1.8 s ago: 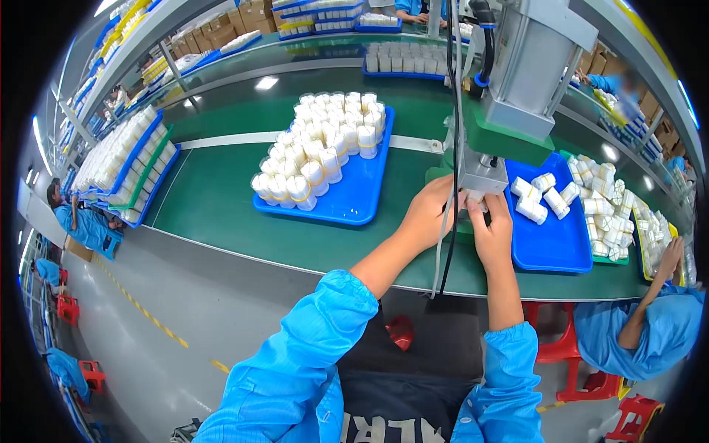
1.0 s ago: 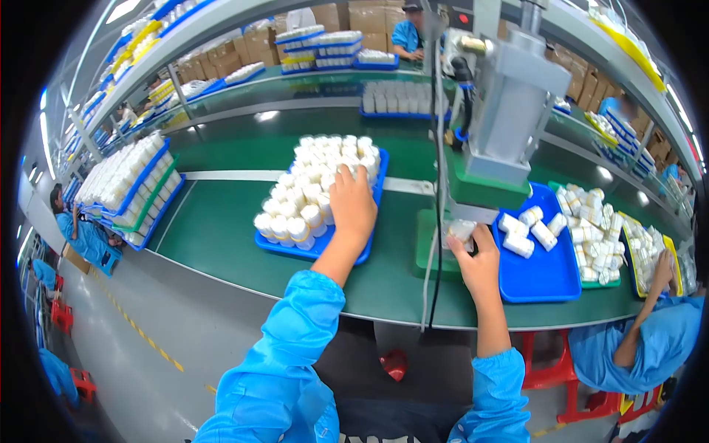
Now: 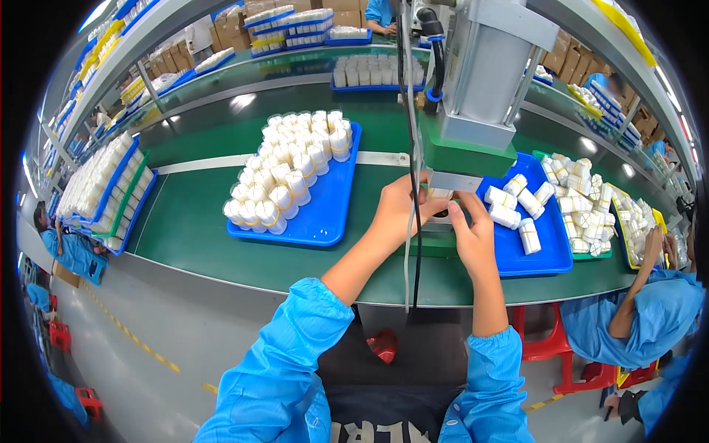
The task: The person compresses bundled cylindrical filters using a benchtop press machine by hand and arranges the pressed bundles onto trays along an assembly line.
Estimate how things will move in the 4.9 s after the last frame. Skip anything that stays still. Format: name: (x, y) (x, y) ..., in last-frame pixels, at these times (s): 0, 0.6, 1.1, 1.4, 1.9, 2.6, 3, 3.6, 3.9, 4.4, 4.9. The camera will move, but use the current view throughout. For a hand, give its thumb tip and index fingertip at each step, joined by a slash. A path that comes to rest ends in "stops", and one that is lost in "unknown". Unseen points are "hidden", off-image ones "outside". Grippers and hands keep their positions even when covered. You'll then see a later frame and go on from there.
white cylindrical filter bundle with yellow band: (439, 196) (445, 198) (441, 205) (441, 211) (438, 216) (440, 216) stops
left hand: (447, 206)/(434, 186) (442, 210)/(434, 191) (438, 216)/(431, 193) (438, 219)/(435, 194) (441, 216)/(433, 193) (439, 217)/(433, 193) (433, 218)/(432, 194) (434, 218)/(433, 194) (434, 218)/(433, 193) (433, 218)/(434, 193) (439, 218)/(433, 192)
right hand: (450, 205)/(452, 191) (451, 208)/(450, 207) (442, 218)/(444, 200) (441, 221)/(441, 202) (447, 220)/(443, 202) (443, 222)/(444, 202) (442, 223)/(444, 205) unknown

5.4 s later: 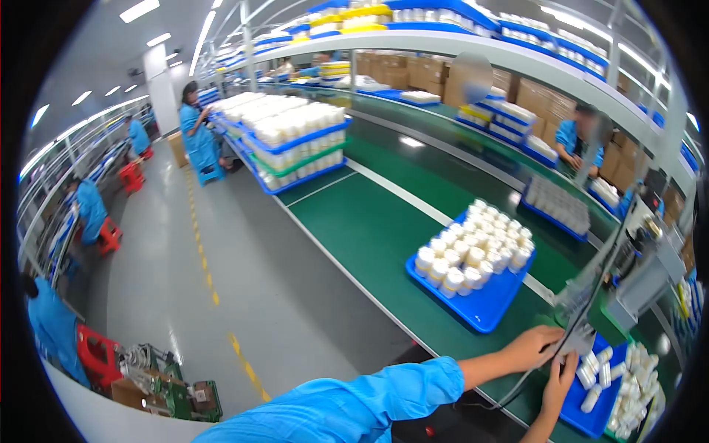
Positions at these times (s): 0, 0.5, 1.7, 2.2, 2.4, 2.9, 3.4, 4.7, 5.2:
white cylindrical filter bundle with yellow band: (562, 351) (562, 348) (619, 339) stops
white cylindrical filter bundle with yellow band: (452, 281) (452, 281) (554, 334) (566, 340) (566, 341) (557, 349) hidden (561, 358) (561, 346)
left hand: (554, 348)/(565, 334) (511, 331)/(519, 318) (560, 346)/(566, 309) (578, 347)/(576, 332) (576, 350)/(575, 333) (563, 353)/(563, 335) (558, 351)/(565, 340) (469, 295)/(469, 273) (481, 293)/(472, 271)
right hand: (556, 360)/(566, 351) (556, 360)/(569, 347) (569, 372)/(596, 360) (578, 353)/(587, 341) (577, 351)/(579, 339) (558, 357)/(567, 344) (554, 352)/(564, 344) (556, 348)/(566, 342) (557, 347)/(565, 342)

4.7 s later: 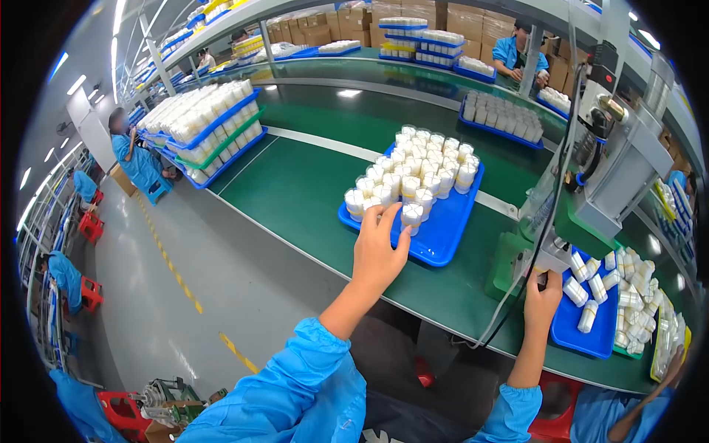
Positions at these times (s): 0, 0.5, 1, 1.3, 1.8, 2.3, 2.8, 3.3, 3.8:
white cylindrical filter bundle with yellow band: (542, 278) (532, 264) (600, 255) (592, 266) stops
white cylindrical filter bundle with yellow band: (412, 218) (413, 218) (528, 254) (538, 256) (540, 263) hidden hidden hidden hidden
left hand: (407, 230)/(399, 205) (425, 224)/(407, 203) (533, 262)/(531, 232) (547, 264)/(548, 245) (535, 271)/(534, 250) (530, 272)/(536, 256) (529, 271)/(538, 254) (529, 272)/(539, 254) (517, 259)/(524, 242)
right hand: (531, 269)/(541, 260) (531, 267)/(540, 260) (604, 248)/(633, 254) (570, 274)/(585, 262) (529, 277)/(549, 256) (530, 271)/(540, 259) (541, 271)/(552, 259) (544, 268)/(550, 260) (539, 270)/(545, 269)

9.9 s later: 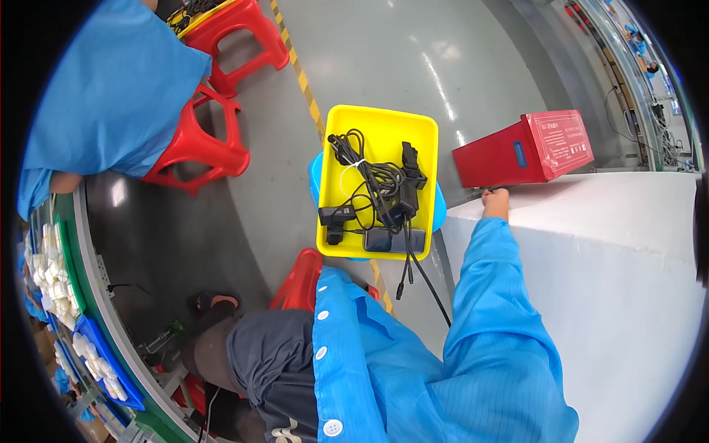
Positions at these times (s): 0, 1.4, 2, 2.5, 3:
left hand: outside/(177, 442) outside outside outside (249, 439)/(237, 441)
right hand: (490, 189)/(488, 187) (192, 405)/(172, 402) (244, 402)/(218, 392) (261, 429)/(257, 421) (251, 417)/(240, 409)

